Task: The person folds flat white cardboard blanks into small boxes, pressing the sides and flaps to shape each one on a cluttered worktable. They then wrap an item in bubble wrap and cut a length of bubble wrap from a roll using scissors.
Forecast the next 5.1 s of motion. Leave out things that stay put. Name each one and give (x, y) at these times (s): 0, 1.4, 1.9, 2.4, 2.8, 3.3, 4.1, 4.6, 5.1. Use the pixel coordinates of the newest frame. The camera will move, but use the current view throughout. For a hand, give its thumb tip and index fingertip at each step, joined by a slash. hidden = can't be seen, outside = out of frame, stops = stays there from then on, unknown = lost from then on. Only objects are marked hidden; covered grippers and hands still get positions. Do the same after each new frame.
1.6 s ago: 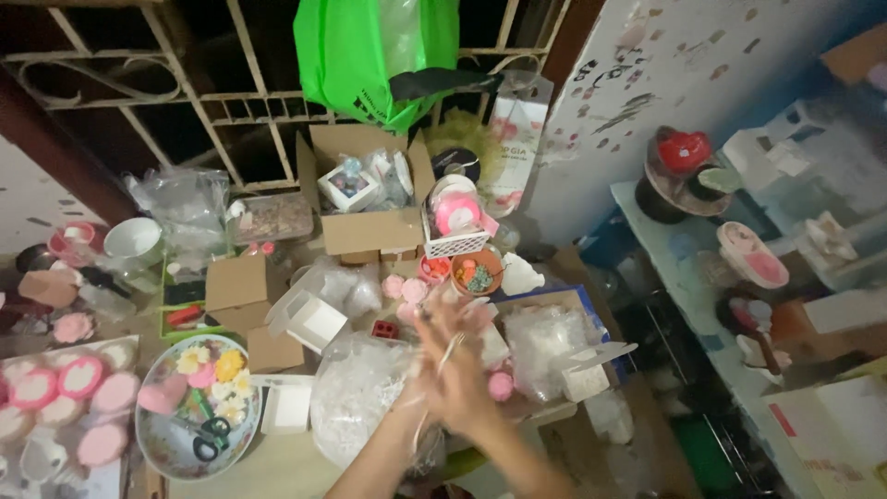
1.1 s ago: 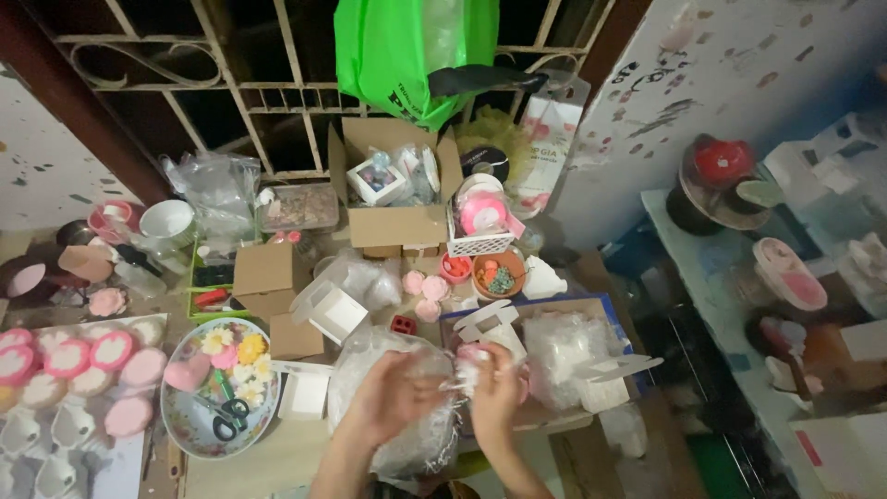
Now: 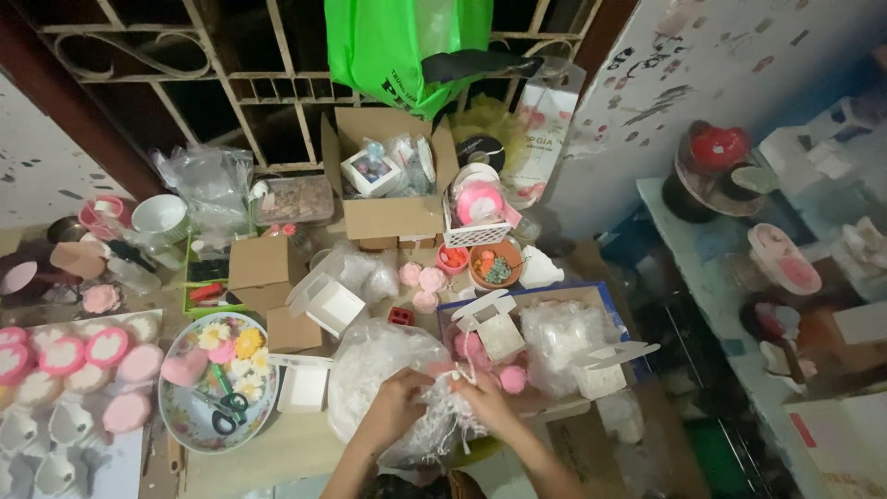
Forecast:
clump of white shredded paper: (449, 392) (512, 355) (495, 351) (487, 348) (480, 346) (471, 343) (464, 317) (463, 310) (462, 304)
left hand: (421, 412)/(431, 385) (454, 343)/(463, 341) (483, 325)/(517, 316) (479, 317)/(509, 295) (473, 321)/(475, 280) (465, 316)/(492, 293) (434, 280)/(455, 271) (418, 291)/(455, 273) (398, 285)/(426, 264)
right hand: (451, 378)/(443, 363) (544, 290)/(534, 321) (477, 354)/(479, 344) (482, 322)/(515, 266) (444, 350)/(464, 277) (460, 317)/(472, 257) (506, 302)/(494, 278) (441, 327)/(463, 271) (436, 353)/(440, 308)

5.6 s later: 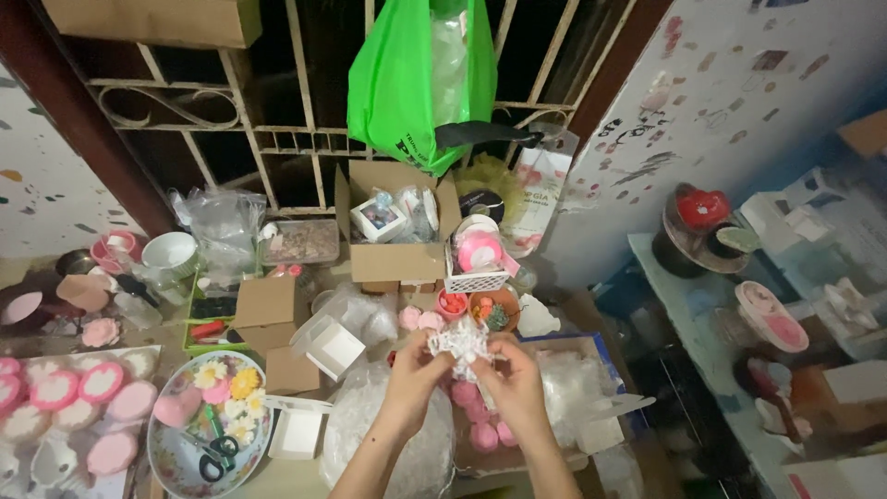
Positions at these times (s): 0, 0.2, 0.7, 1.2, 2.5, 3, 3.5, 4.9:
white cardboard box with window lid: (334, 348) (334, 348) (334, 346) (335, 349) (475, 375) (478, 383) (480, 377) (479, 422)
clump of white shredded paper: (462, 344) (454, 352) (488, 352) (460, 347) (482, 380) (477, 392) (481, 375) (478, 426)
left hand: (454, 360)/(455, 347) (454, 366)/(441, 337) (337, 364)/(337, 369) (332, 364)/(324, 375) (456, 379)/(454, 342) (462, 373)/(465, 342) (467, 390)/(470, 345) (285, 397)/(287, 390)
right hand: (476, 360)/(479, 349) (472, 374)/(481, 340) (507, 359)/(507, 340) (474, 355)/(475, 336) (483, 389)/(490, 360) (491, 387)/(493, 366) (494, 391)/(494, 362) (492, 435)/(501, 430)

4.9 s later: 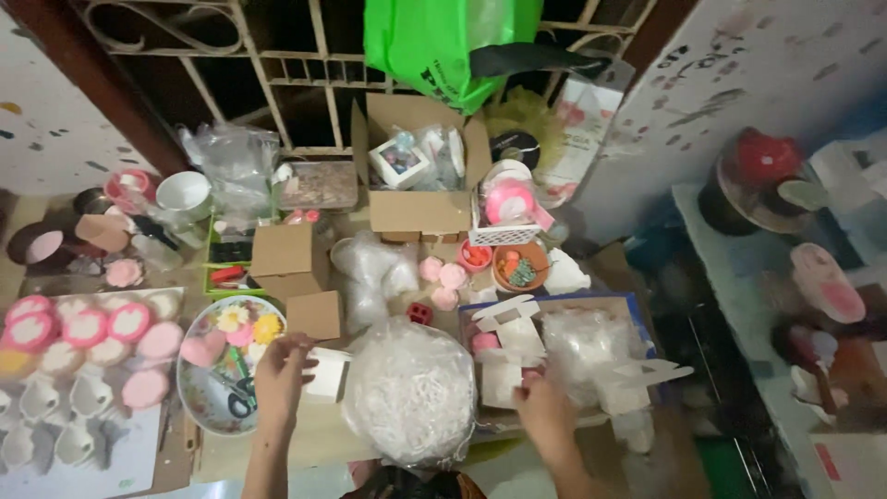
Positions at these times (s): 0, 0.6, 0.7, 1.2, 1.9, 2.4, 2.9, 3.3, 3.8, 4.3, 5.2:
clump of white shredded paper: hidden (428, 385) (430, 384) (448, 382) (455, 370) (508, 347) (477, 354) (491, 356) (445, 384) (433, 388) (470, 358)
left hand: (303, 346)/(305, 339) (419, 416)/(429, 377) (425, 404)/(427, 376) (437, 409)/(438, 377) (422, 378)/(419, 383) (457, 329)/(484, 333) (449, 304)/(469, 321) (481, 319)/(466, 276) (415, 416)/(432, 381) (428, 411)/(434, 380) (423, 393)/(425, 397)
right hand: (510, 392)/(519, 388) (435, 386)/(432, 377) (441, 378)/(438, 371) (468, 326)/(465, 354) (470, 372)/(469, 371) (527, 316)/(525, 305) (488, 381)/(494, 349) (511, 339)/(498, 347) (450, 394)/(448, 387) (437, 383)/(440, 381) (480, 334)/(471, 340)

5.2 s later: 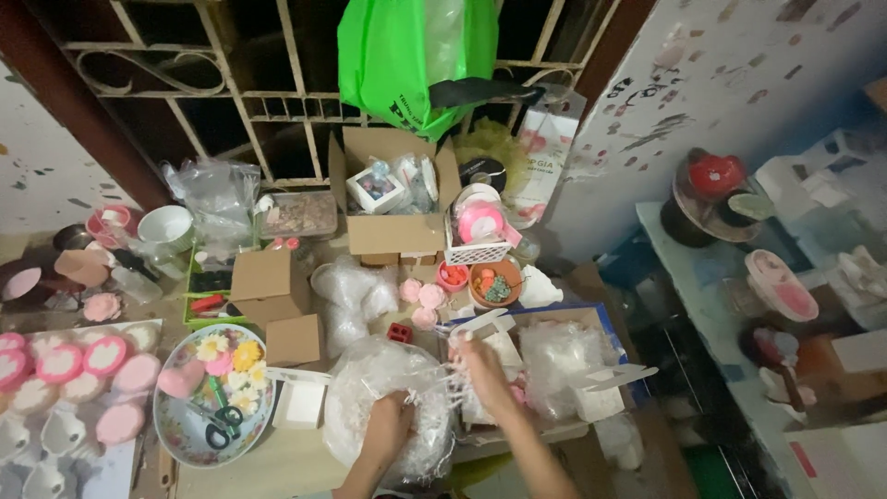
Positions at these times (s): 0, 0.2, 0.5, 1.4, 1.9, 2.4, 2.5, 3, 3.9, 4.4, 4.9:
white cardboard box with window lid: (301, 401) (301, 401) (301, 401) (301, 401) (301, 401) (271, 423) (263, 420) (430, 320) (528, 362) (526, 388) (529, 382)
clump of white shredded paper: (453, 367) (482, 346) (528, 346) hidden hidden hidden hidden (464, 286) (523, 369) (520, 399) (526, 383)
left hand: (409, 406)/(411, 411) (409, 406)/(409, 410) (434, 376)/(435, 361) (466, 354)/(471, 323) (308, 368)/(321, 338) (222, 430)/(202, 408) (252, 424)/(227, 390) (402, 321)/(397, 288) (508, 358)/(509, 331) (523, 370)/(529, 345) (526, 379)/(530, 338)
right hand: (461, 343)/(453, 351) (487, 330)/(480, 339) (539, 307)/(527, 312) (454, 381)/(464, 327) (314, 372)/(310, 368) (289, 384)/(290, 385) (282, 367)/(280, 365) (463, 304)/(462, 272) (519, 373)/(535, 350) (547, 385)/(550, 358) (555, 390)/(567, 379)

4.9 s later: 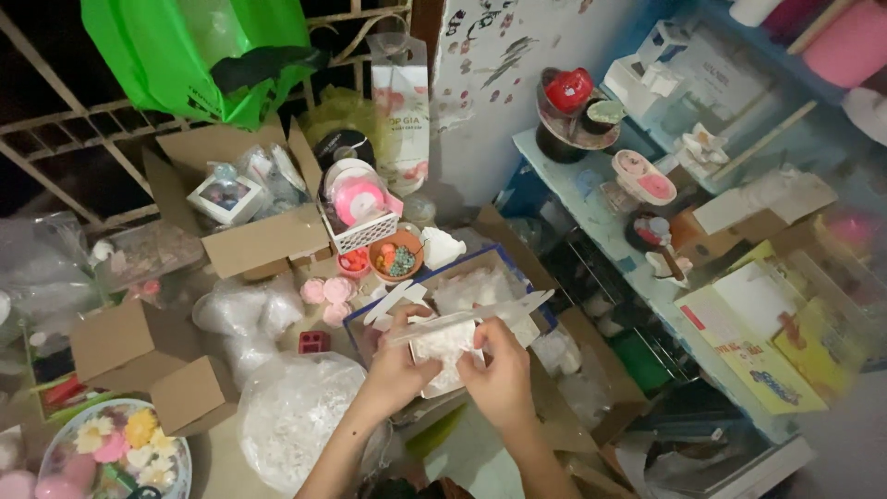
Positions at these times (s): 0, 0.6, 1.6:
white cardboard box with window lid: (446, 355) (424, 336) (421, 374)
clump of white shredded paper: (446, 355) (424, 336) (420, 372)
clear plastic bag of shredded paper: (305, 420) (305, 420) (316, 444)
left hand: (435, 358)/(429, 317) (403, 335)/(400, 317) (300, 415)/(292, 394)
right hand: (468, 356)/(476, 342) (459, 357)/(449, 329) (380, 451)/(383, 430)

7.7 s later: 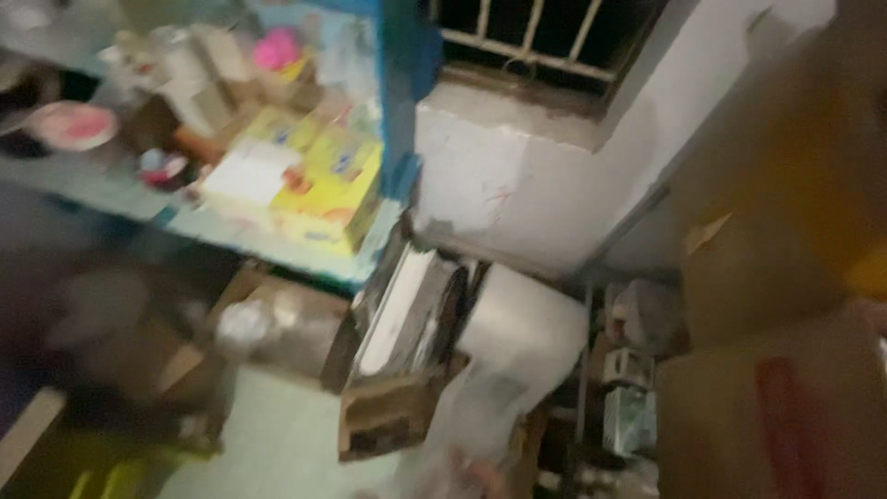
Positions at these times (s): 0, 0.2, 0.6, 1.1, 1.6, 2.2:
scissors with dark handles: hidden (559, 445) (511, 496) (476, 470) (402, 424) (374, 447)
roll of bubble wrap: (499, 367) (494, 369) (468, 418) (433, 402) (431, 412) (439, 427)
right hand: (503, 454)/(505, 448) (521, 434)/(514, 428) (482, 477)/(518, 448) (441, 471)/(447, 480) (391, 446)/(385, 422) (378, 464)/(368, 439)

